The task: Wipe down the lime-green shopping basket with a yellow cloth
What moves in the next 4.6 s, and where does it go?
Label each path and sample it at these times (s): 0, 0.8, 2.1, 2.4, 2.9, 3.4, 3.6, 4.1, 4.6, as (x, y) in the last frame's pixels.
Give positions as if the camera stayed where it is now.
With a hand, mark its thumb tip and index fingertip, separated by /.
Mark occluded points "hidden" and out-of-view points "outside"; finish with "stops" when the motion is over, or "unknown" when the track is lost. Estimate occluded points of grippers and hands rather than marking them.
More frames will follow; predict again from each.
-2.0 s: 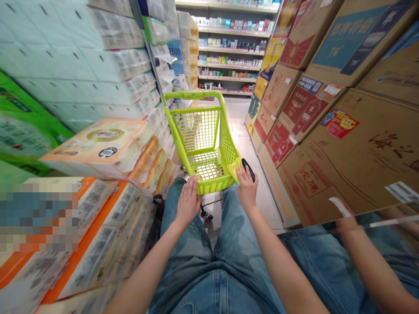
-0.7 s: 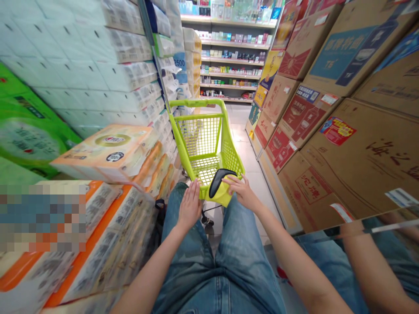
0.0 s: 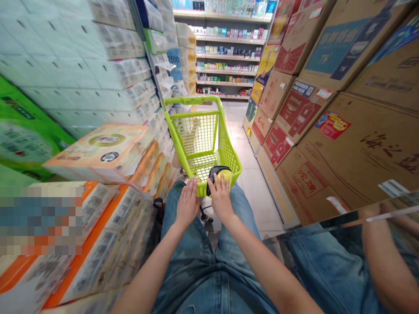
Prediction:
yellow and grey cloth: (221, 178) (229, 177) (216, 183) (230, 177) (211, 184) (223, 181) (213, 183) (221, 180) (212, 178)
right hand: (216, 192)/(208, 178) (223, 186)/(217, 172) (210, 195)/(205, 176) (231, 191)/(221, 174) (203, 199)/(196, 181) (214, 190)/(209, 176) (205, 196)/(197, 180) (214, 194)/(208, 176) (215, 191)/(204, 178)

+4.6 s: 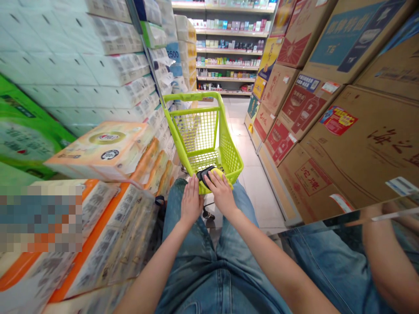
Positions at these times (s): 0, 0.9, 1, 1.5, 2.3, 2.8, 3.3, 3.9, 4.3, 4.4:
lime-green wheeled shopping basket: (203, 141) (201, 143) (202, 144) (203, 143) (202, 143) (203, 142) (204, 144) (219, 138) (225, 131) (227, 130)
yellow and grey cloth: (212, 176) (238, 170) (241, 169) (223, 176) (240, 170) (223, 177) (246, 167) (244, 165) (228, 162) (221, 161)
right hand: (215, 189)/(204, 176) (240, 185)/(229, 169) (243, 184)/(233, 167) (226, 189)/(213, 174) (242, 185)/(231, 168) (223, 190)/(211, 175) (242, 174)/(233, 170) (239, 170)/(231, 165) (219, 161)/(215, 157) (211, 161)/(209, 155)

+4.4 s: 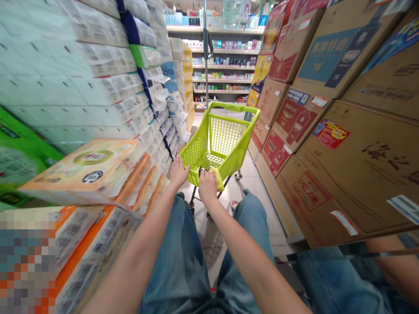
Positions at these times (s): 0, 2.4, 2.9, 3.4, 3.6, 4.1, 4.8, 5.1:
lime-green wheeled shopping basket: (219, 146) (219, 157) (221, 160) stops
yellow and grey cloth: (213, 178) (175, 189) (181, 197) (205, 183) (234, 166) (215, 175) (223, 171) (209, 182)
left hand: (188, 167)/(181, 157) (166, 173)/(166, 164) (171, 175)/(169, 165) (176, 203)/(182, 190) (181, 210)/(185, 191) (184, 213)/(180, 192) stops
right hand: (203, 178)/(201, 172) (178, 196)/(169, 191) (183, 203)/(174, 197) (214, 194)/(199, 187) (237, 178)/(226, 164) (220, 189)/(206, 176) (227, 184)/(215, 172) (206, 194)/(196, 182)

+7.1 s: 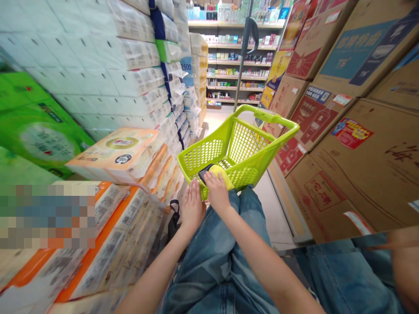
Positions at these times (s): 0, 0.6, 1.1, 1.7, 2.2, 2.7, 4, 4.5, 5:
yellow and grey cloth: (215, 175) (233, 167) (241, 161) (237, 163) (212, 174) (210, 178) (210, 178) (232, 168) (235, 163)
right hand: (211, 186)/(202, 174) (229, 179)/(222, 165) (241, 174)/(231, 160) (238, 176)/(227, 162) (215, 188)/(204, 177) (208, 192)/(198, 178) (206, 193)/(198, 180) (230, 182)/(222, 167) (237, 180)/(227, 164)

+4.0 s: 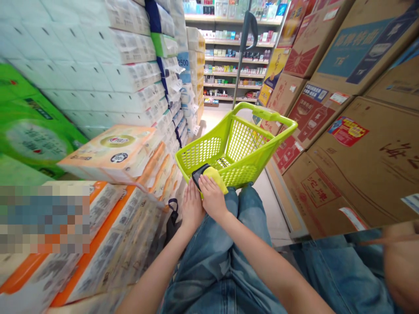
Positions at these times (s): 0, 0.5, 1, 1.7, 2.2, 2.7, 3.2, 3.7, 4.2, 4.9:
yellow and grey cloth: (209, 177) (231, 166) (234, 162) (236, 161) (216, 170) (212, 174) (231, 166) (235, 162) (208, 174) (209, 174)
right hand: (206, 192)/(197, 179) (229, 180)/(221, 165) (236, 178)/(226, 162) (238, 178)/(230, 161) (222, 187)/(210, 173) (210, 192)/(201, 176) (230, 180)/(223, 164) (237, 177)/(226, 161) (211, 191)/(199, 178) (213, 191)/(201, 178)

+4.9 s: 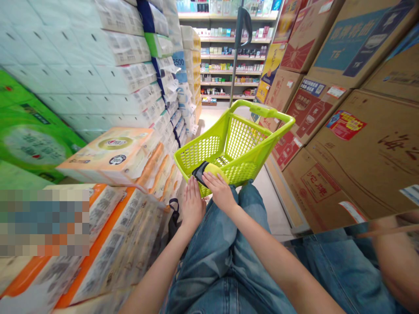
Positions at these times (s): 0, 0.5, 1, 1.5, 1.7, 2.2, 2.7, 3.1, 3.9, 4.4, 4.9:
yellow and grey cloth: (208, 173) (209, 174) (234, 162) (234, 160) (226, 165) (236, 158) (218, 166) (212, 173) (207, 173) (217, 169) (239, 159)
right hand: (213, 189)/(200, 177) (209, 189)/(199, 175) (232, 175)/(224, 160) (236, 175)/(225, 160) (226, 180)/(217, 165) (238, 172)/(228, 158) (224, 180)/(212, 168) (210, 187)/(200, 173) (206, 190)/(195, 177) (214, 182)/(206, 169) (238, 171)/(229, 157)

